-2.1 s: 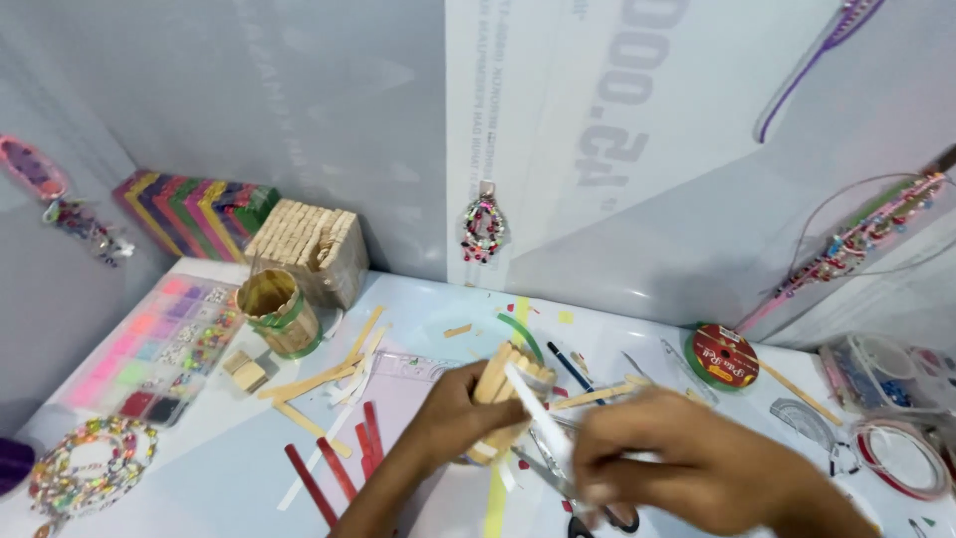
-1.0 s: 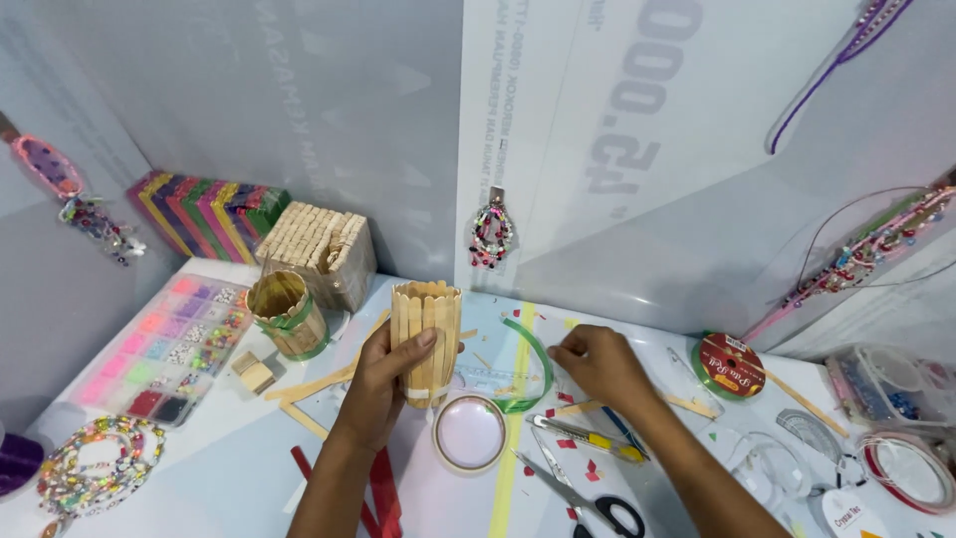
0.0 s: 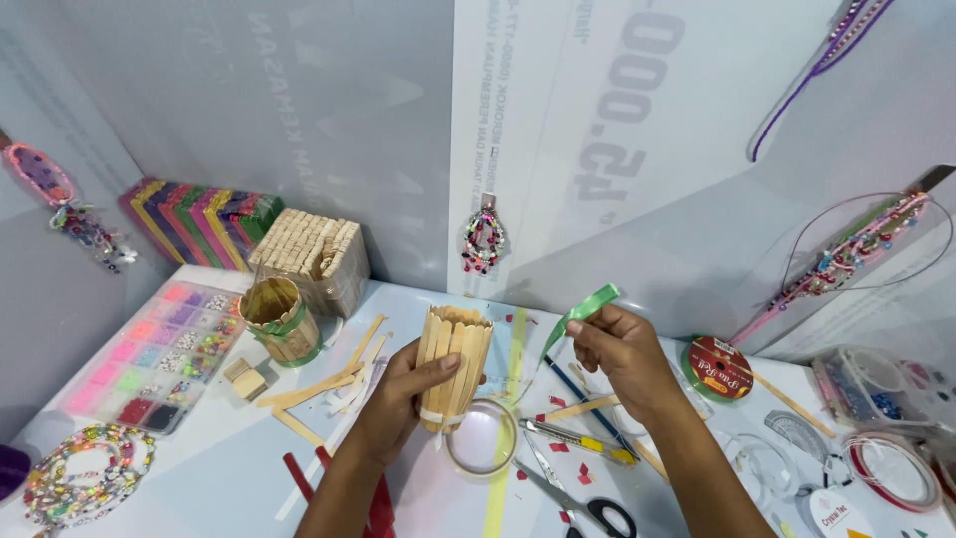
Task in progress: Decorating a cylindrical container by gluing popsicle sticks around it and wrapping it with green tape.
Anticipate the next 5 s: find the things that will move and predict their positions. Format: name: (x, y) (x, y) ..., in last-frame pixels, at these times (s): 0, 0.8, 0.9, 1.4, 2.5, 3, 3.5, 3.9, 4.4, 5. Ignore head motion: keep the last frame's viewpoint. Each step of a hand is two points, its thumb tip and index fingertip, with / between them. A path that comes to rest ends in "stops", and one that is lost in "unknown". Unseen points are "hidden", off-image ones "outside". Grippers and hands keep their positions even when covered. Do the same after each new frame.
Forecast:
popsicle stick cylinder container: (451, 366) (482, 450) (482, 448) (485, 445) (481, 451) (474, 420) (478, 396) (486, 406) (485, 398) (493, 396)
green ribbon strip: (560, 329) (620, 317) (625, 318) (649, 323) (758, 411) (743, 402) (764, 402) (739, 403) (729, 423) (700, 412)
left hand: (457, 359)/(468, 352) (499, 482)/(491, 459) (500, 479)/(490, 455) (506, 476)/(504, 434) (500, 482)/(507, 448) (492, 439)/(501, 397) (499, 408)/(503, 360) (499, 452)/(511, 397) (504, 431)/(505, 373) (501, 417)/(506, 371)
right hand: (569, 327)/(577, 337) (639, 297)/(641, 301) (643, 297)/(651, 305) (651, 313)/(655, 319) (787, 397)/(795, 411) (702, 401)/(701, 399) (712, 399)/(718, 396) (714, 397)/(716, 388) (694, 386)/(695, 384) (659, 399)/(638, 361)

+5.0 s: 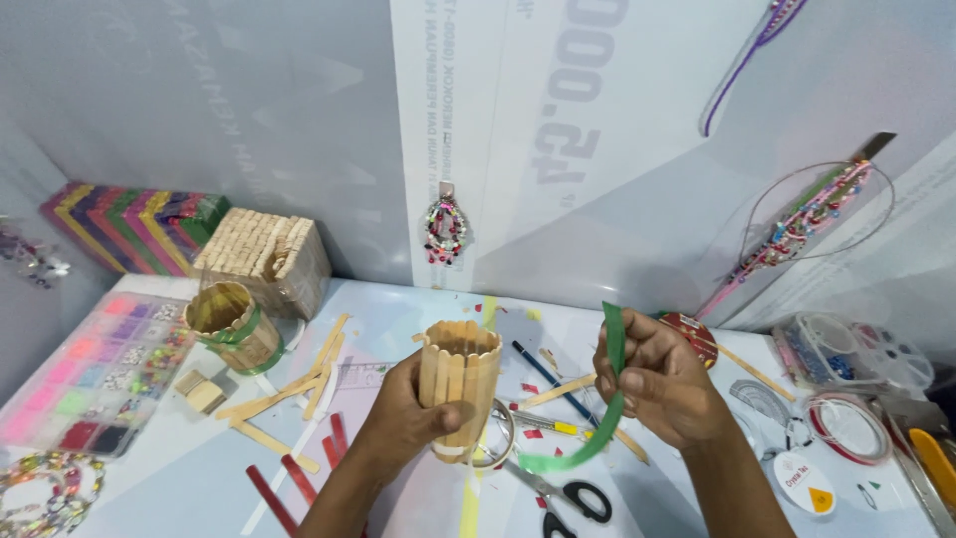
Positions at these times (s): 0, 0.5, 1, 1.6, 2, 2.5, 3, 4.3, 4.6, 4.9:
popsicle stick cylinder container: (459, 389) (475, 389) (488, 392) stops
green ribbon strip: (612, 412) (550, 405) (531, 389) (525, 382) (524, 381) stops
left hand: (465, 410)/(474, 361) (489, 394)/(490, 359) (497, 402)/(505, 356) (492, 396)/(501, 352) (493, 397)/(502, 347) (492, 397)/(502, 348) (493, 392)/(503, 350) (485, 374)/(498, 359) stops
right hand: (623, 379)/(602, 343) (563, 402)/(551, 404) (541, 387)/(534, 392) (536, 383)/(534, 390) (534, 382)/(535, 390) (534, 381)/(534, 388) (534, 379)/(536, 390) (522, 386)/(523, 392) (527, 388)/(521, 386) (530, 392)/(523, 380)

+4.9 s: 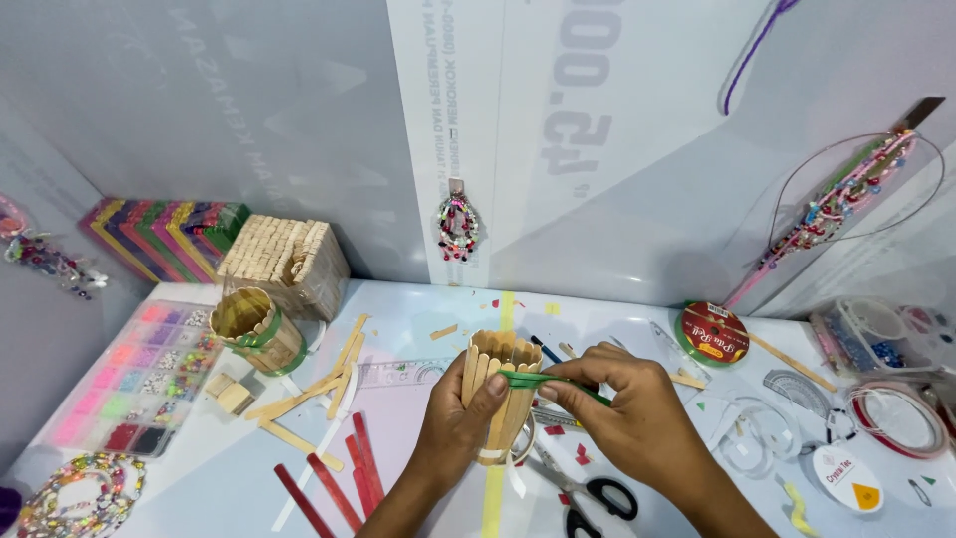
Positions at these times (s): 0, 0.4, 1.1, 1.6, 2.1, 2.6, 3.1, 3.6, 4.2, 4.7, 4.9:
popsicle stick cylinder container: (497, 393) (484, 390) (484, 404) (489, 410) (488, 415) (491, 419) (493, 422) (492, 422) (478, 423) (473, 423) (474, 431)
green ribbon strip: (533, 380) (523, 378) (514, 387) (512, 394) (509, 400) (506, 410) (504, 416) (502, 418) (501, 409) (499, 404) (498, 418)
left hand: (504, 375)/(515, 359) (475, 371)/(500, 353) (453, 382)/(510, 368) (451, 384)/(524, 381) (449, 387)/(524, 386) (449, 395)/(530, 392) (455, 399)/(529, 394) (449, 397)/(532, 393) (429, 385)/(525, 392) (423, 384)/(522, 394) (420, 395)/(521, 403)
right hand: (546, 390)/(539, 378) (556, 381)/(550, 388) (559, 381)/(553, 384) (554, 378)/(545, 381) (550, 379)/(542, 386) (545, 385)/(539, 393) (543, 388)/(535, 395) (546, 386)/(541, 395) (551, 391)/(542, 400) (553, 407)/(549, 411) (548, 402)/(535, 404)

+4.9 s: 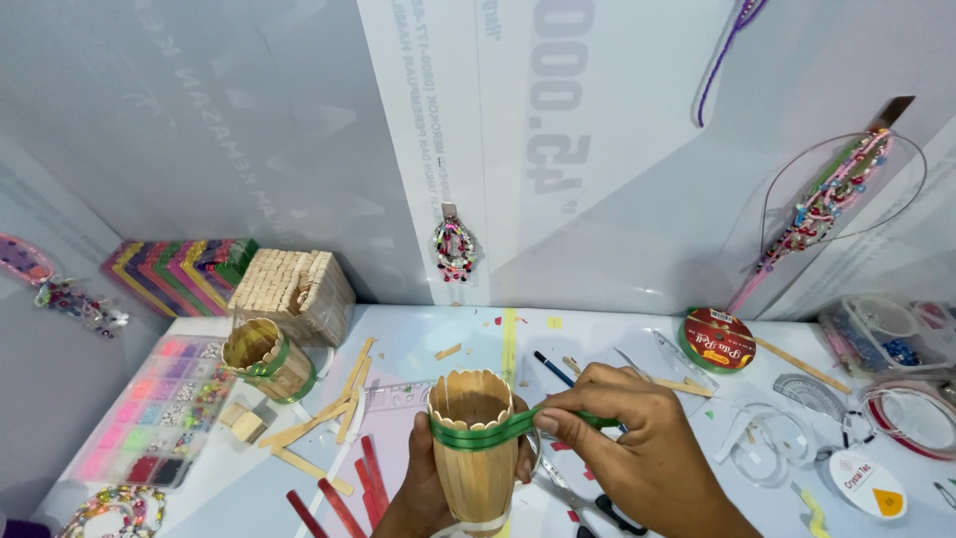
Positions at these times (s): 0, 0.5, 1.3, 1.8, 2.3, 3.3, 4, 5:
popsicle stick cylinder container: (474, 447) (471, 465) (481, 463) (486, 413) (492, 411) (532, 435) (469, 406) (445, 389)
green ribbon strip: (494, 433) (482, 471) (486, 476) (491, 420) (506, 426) (535, 468) (502, 424) (454, 419)
left hand: (419, 414)/(519, 418) (412, 428)/(520, 440) (422, 437)/(529, 425) (450, 430)/(496, 363) (476, 440)/(494, 366) (500, 501)/(517, 368) (510, 436)/(481, 366) (494, 395)/(449, 355)
right hand: (540, 415)/(528, 418) (530, 425)/(523, 422) (532, 414)/(526, 416) (518, 421)/(531, 372) (498, 446)/(505, 356) (581, 451)/(514, 412) (555, 398)/(525, 383) (510, 501)/(511, 483)

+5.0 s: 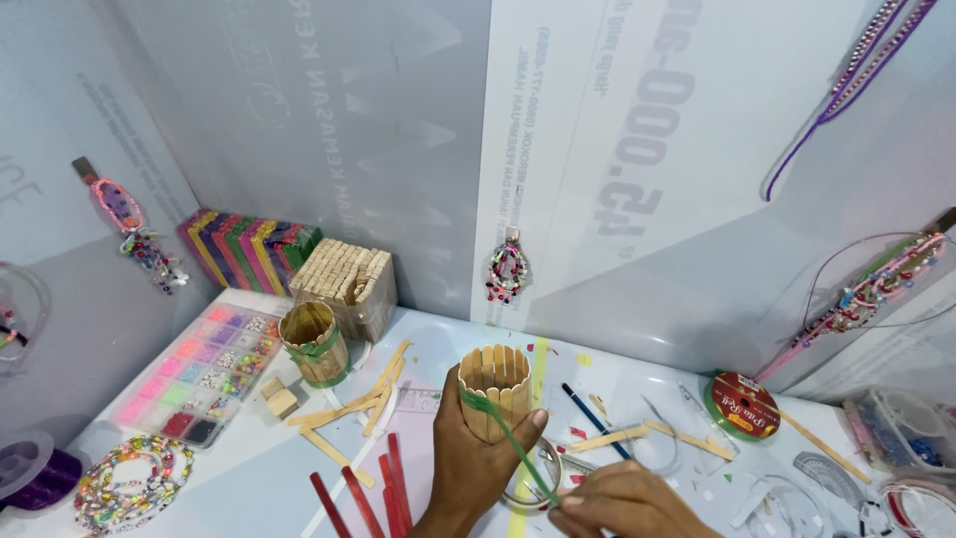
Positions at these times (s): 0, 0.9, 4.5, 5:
popsicle stick cylinder container: (496, 399) (508, 415) hidden hidden
green ribbon strip: (505, 427) (540, 422) (506, 477) (493, 458)
left hand: (544, 412)/(502, 367) (551, 450)/(530, 395) unknown
right hand: (551, 515)/(563, 495) (608, 418)/(619, 408) (554, 451)/(563, 442) (545, 456)/(549, 449)

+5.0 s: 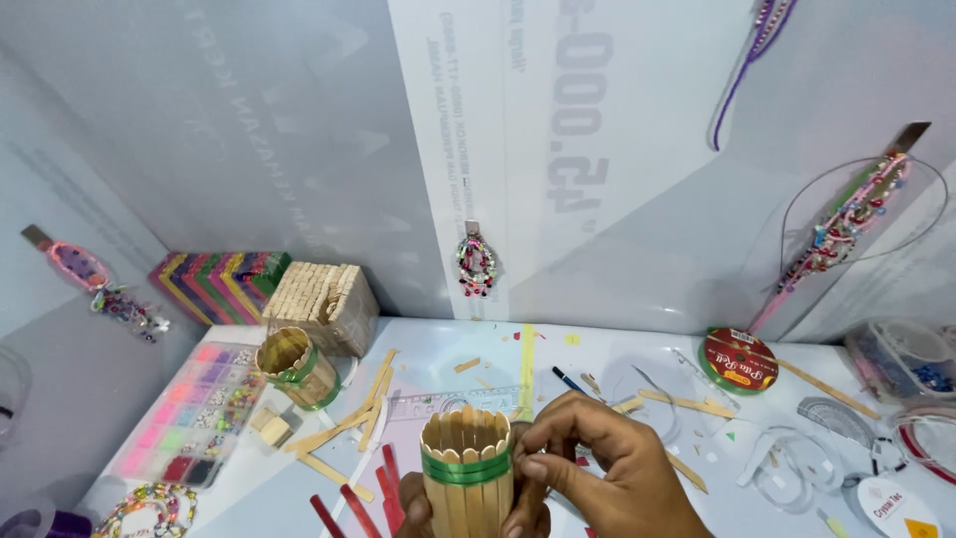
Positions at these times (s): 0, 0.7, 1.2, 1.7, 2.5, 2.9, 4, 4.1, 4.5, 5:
popsicle stick cylinder container: hidden (510, 472) (587, 488) (560, 503) (559, 506) (558, 511) (549, 517) stops
green ribbon strip: (472, 471) (513, 456) (575, 463) (546, 468) (559, 469) (563, 474) (557, 496) (558, 497) (552, 488) (560, 495)
right hand: (525, 461)/(528, 453) (560, 450)/(542, 451) (594, 442)/(585, 453) (560, 449)/(562, 468) (557, 482)/(565, 470) (555, 490)/(570, 485) (559, 501)/(560, 499) (560, 501)/(562, 501) (554, 500)/(560, 496) (563, 497)/(558, 497)

